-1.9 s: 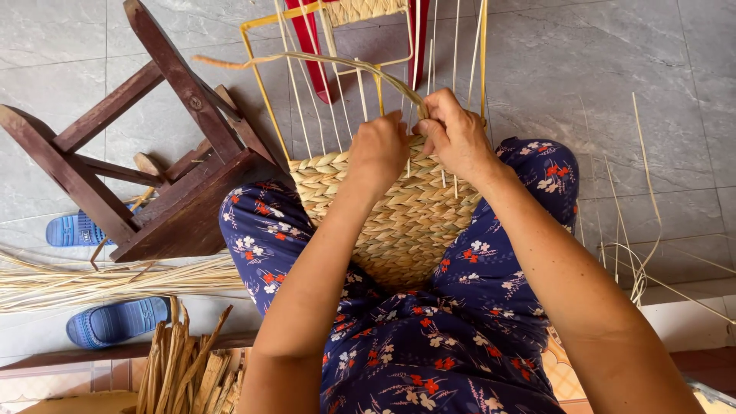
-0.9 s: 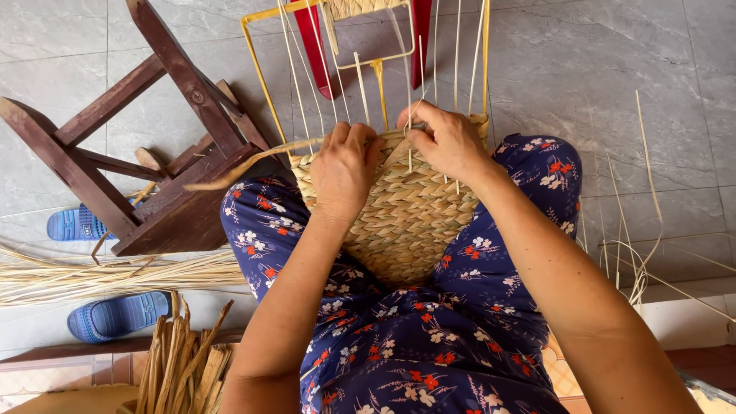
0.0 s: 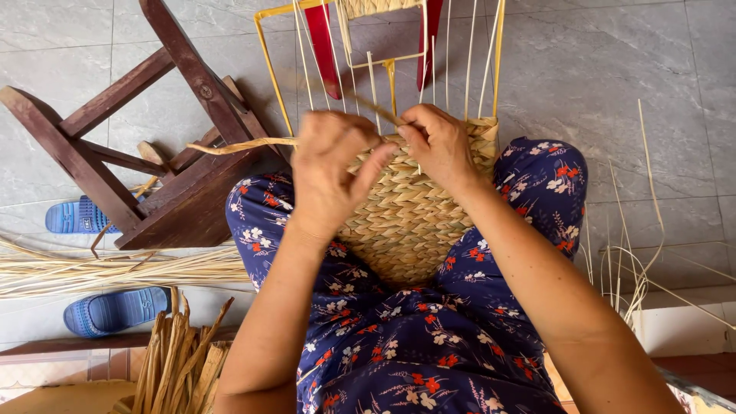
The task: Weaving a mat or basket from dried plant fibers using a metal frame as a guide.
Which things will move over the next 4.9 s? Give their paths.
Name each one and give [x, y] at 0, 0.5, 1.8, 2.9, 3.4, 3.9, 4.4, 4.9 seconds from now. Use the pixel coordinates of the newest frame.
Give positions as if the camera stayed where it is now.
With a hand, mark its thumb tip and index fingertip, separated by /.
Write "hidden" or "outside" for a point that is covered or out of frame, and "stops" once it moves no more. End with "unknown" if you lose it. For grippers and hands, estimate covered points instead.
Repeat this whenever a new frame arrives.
dried fiber strand with brown tip: [259, 143] [278, 166] [227, 182] [267, 146] [335, 163] [333, 169] [329, 177] [286, 196]
short dried fiber strand: [370, 106] [357, 57] [348, 167] [372, 168] [370, 182] [369, 189] [375, 194] [365, 194]
left hand: [395, 148]/[376, 142] [390, 103]/[388, 92] [343, 161]/[342, 138] [353, 149]/[344, 147] [311, 140]/[316, 150] [310, 149]/[315, 161] [319, 186]/[305, 174] [236, 282]/[233, 288]
right hand: [401, 128]/[404, 122] [413, 126]/[404, 118] [389, 141]/[387, 131] [390, 129]/[395, 124] [393, 133]/[397, 126] [391, 138]/[395, 132] [397, 141]/[401, 135] [383, 140]/[390, 134]

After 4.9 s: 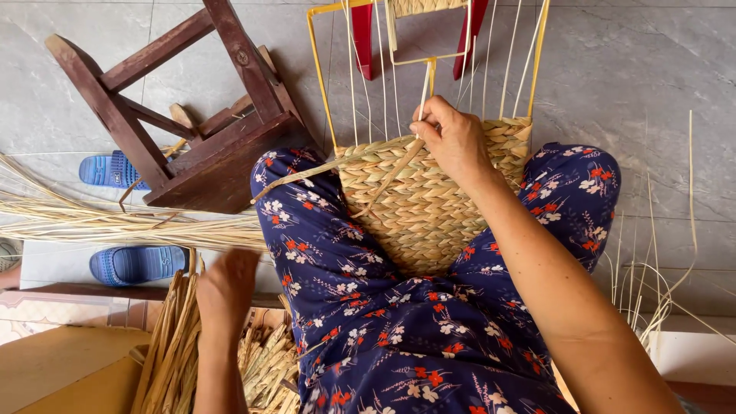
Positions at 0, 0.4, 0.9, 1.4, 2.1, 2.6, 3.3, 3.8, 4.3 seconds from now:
dried fiber strand with brown tip: [311, 173] [309, 173] [305, 176] [297, 174] [297, 129] [274, 171] [293, 190] [290, 206] [297, 189]
short dried fiber strand: [389, 178] [388, 178] [384, 180] [408, 163] [413, 161] [406, 162] [396, 163] hidden hidden
long pale dried fiber strand: hidden hidden hidden [297, 236] [291, 212] [389, 136] [391, 126] [360, 128] [330, 129]
left hand: [253, 252]/[250, 258] [258, 341]/[243, 332] [220, 283]/[229, 279] [407, 140]/[405, 131] [413, 141]/[415, 128] [384, 140]/[383, 134] [399, 137]/[396, 121] [373, 164]/[391, 131] [383, 141]/[388, 122]
right hand: [413, 125]/[421, 120] [415, 122]/[420, 119] [407, 122]/[411, 121] [432, 137]/[436, 134] [419, 118]/[424, 119] [402, 146]/[400, 128] [415, 129]/[402, 124] [420, 106]/[417, 107] [403, 128]/[406, 122]

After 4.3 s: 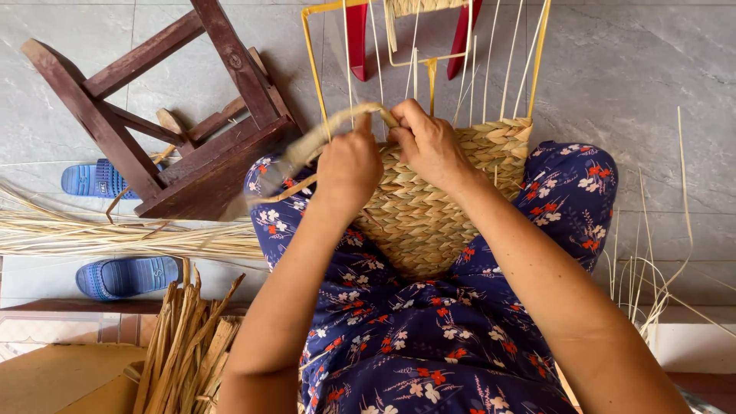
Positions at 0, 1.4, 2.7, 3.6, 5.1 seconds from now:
dried fiber strand with brown tip: [290, 191] hidden [345, 60] hidden hidden
long pale dried fiber strand: [322, 130] [247, 126] [259, 205] [221, 218] [190, 161]
left hand: [376, 141]/[380, 121] [357, 155]/[324, 135] [361, 120]/[362, 128] [324, 163]/[342, 141] [333, 161]/[330, 152]
right hand: [395, 127]/[398, 121] [392, 115]/[397, 117] [380, 130]/[377, 127] [364, 139]/[358, 124] [355, 133]/[354, 131]

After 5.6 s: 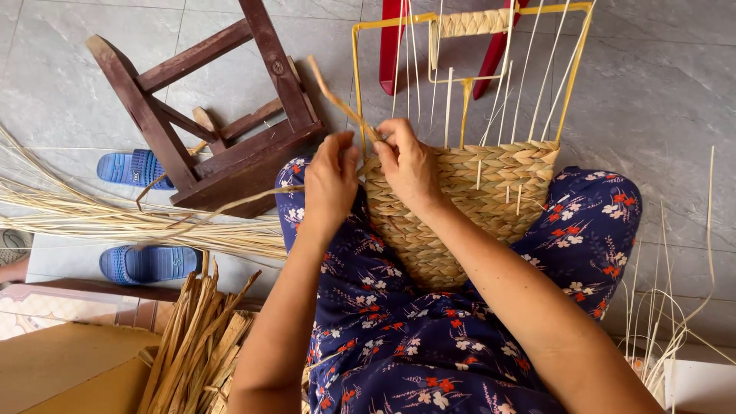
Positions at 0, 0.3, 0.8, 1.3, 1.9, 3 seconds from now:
dried fiber strand with brown tip: [342, 106] [365, 93] [317, 160] [313, 159] [314, 157] [355, 145]
long pale dried fiber strand: [247, 199] [255, 178] [341, 197] [310, 208] [310, 207] [262, 221]
left hand: [353, 147]/[349, 136] [359, 133]/[372, 123] [317, 155]/[324, 151] [252, 332]/[233, 324] [232, 296]/[238, 296] [359, 150]/[357, 142]
right hand: [377, 141]/[384, 128] [370, 139]/[372, 139] [371, 143]/[371, 128] [367, 146]/[364, 136] [371, 143]/[364, 134] [375, 146]/[372, 131]

